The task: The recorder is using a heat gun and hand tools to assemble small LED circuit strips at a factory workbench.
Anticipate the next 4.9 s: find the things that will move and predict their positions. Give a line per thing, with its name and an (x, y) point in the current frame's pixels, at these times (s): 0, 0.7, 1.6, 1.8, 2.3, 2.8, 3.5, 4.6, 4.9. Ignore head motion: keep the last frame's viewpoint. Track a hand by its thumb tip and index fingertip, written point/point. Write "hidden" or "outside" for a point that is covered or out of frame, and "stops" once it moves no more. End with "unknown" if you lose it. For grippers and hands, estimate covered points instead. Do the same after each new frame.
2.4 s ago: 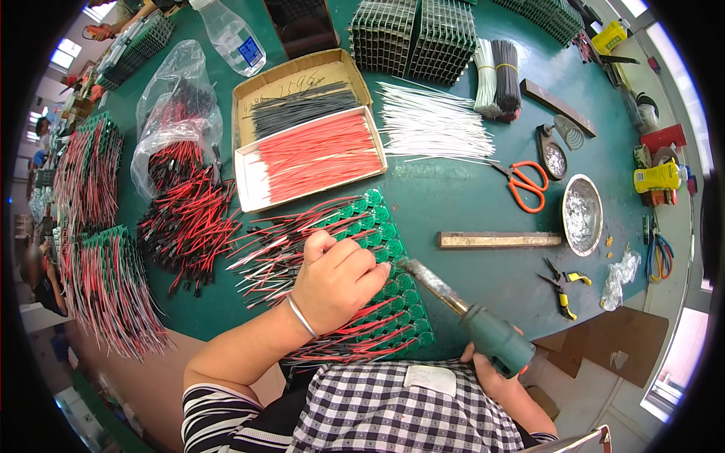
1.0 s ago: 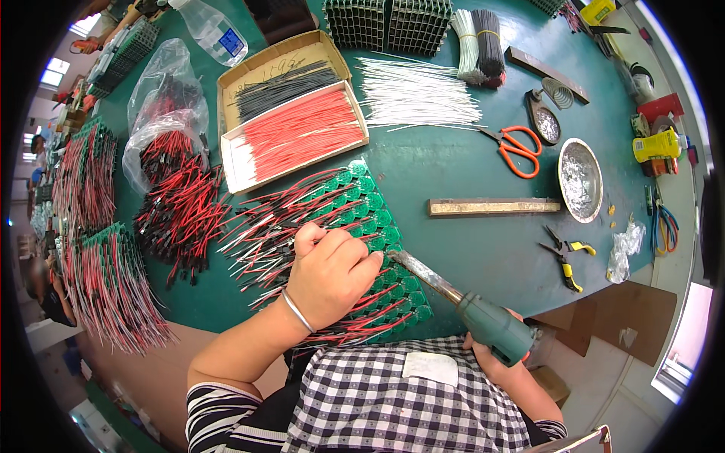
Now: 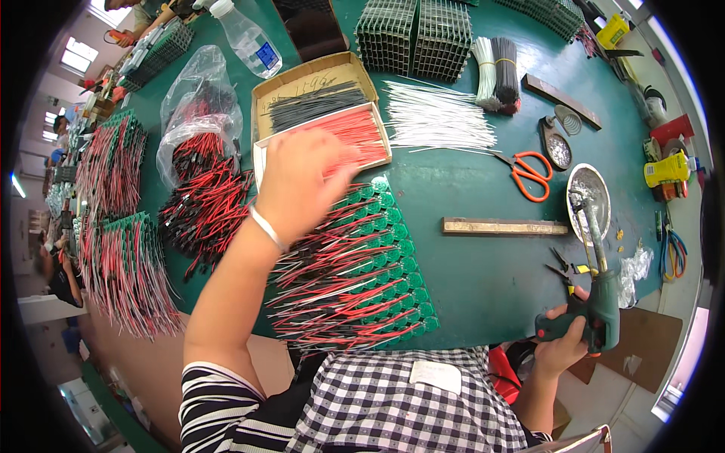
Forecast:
green soldering gun: (602, 297) (588, 305) (498, 353) (496, 350) (491, 348) (493, 345) (556, 285) (559, 281) (560, 278)
red and black wire pair: hidden (327, 97) (397, 283) (397, 283) (398, 283) (395, 282) (392, 281) hidden hidden
left hand: (350, 173)/(351, 154) (325, 94)/(324, 90) (379, 287)/(381, 289) stops
right hand: (580, 316)/(592, 293) (567, 330)/(576, 298) (485, 367)/(481, 355) (482, 366)/(480, 354) (477, 363)/(475, 354) (475, 365)/(474, 355) (546, 311)/(540, 281) (550, 309)/(544, 278) (549, 308)/(545, 275)

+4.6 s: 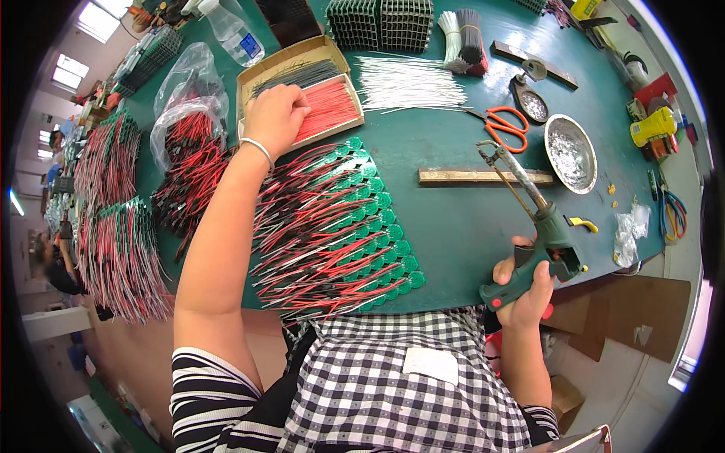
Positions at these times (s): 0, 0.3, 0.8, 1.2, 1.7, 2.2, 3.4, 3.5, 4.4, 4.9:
green soldering gun: (552, 232) (549, 231) (545, 228) (542, 222) (539, 235) (497, 309) (487, 314) (487, 314) (615, 188) (593, 163)
red and black wire pair: hidden (304, 106) (320, 72) (315, 60) (380, 235) (384, 252) (391, 261) stops
left hand: (306, 110)/(300, 109) (301, 104)/(299, 106) (313, 67)/(311, 63) (311, 61)/(308, 62) (371, 238)/(371, 235) (371, 246)/(369, 244) (378, 259)/(375, 256) stops
right hand: (546, 261)/(535, 232) (544, 259)/(537, 229) (545, 261)/(537, 231) (545, 263)/(535, 231) (542, 285)/(531, 249) (477, 335)/(473, 330) (471, 346)/(471, 331) (469, 346)/(469, 331) (622, 207)/(606, 195) (605, 192)/(596, 179)

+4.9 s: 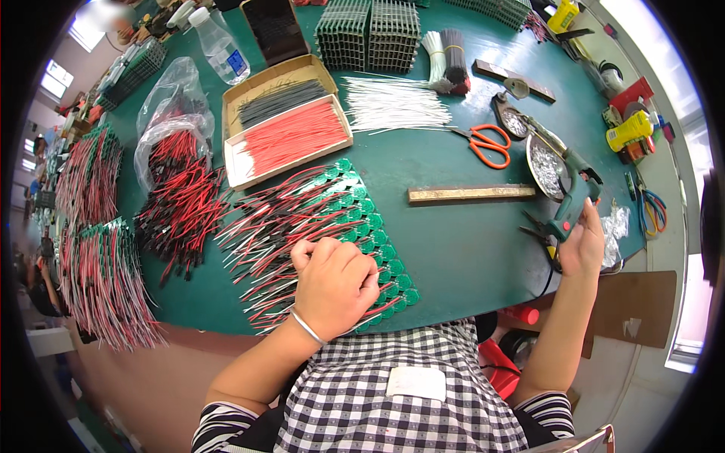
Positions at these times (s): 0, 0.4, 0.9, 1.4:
right hand: (587, 199)/(577, 187) (599, 224)/(596, 213) (545, 317)/(541, 301) outside

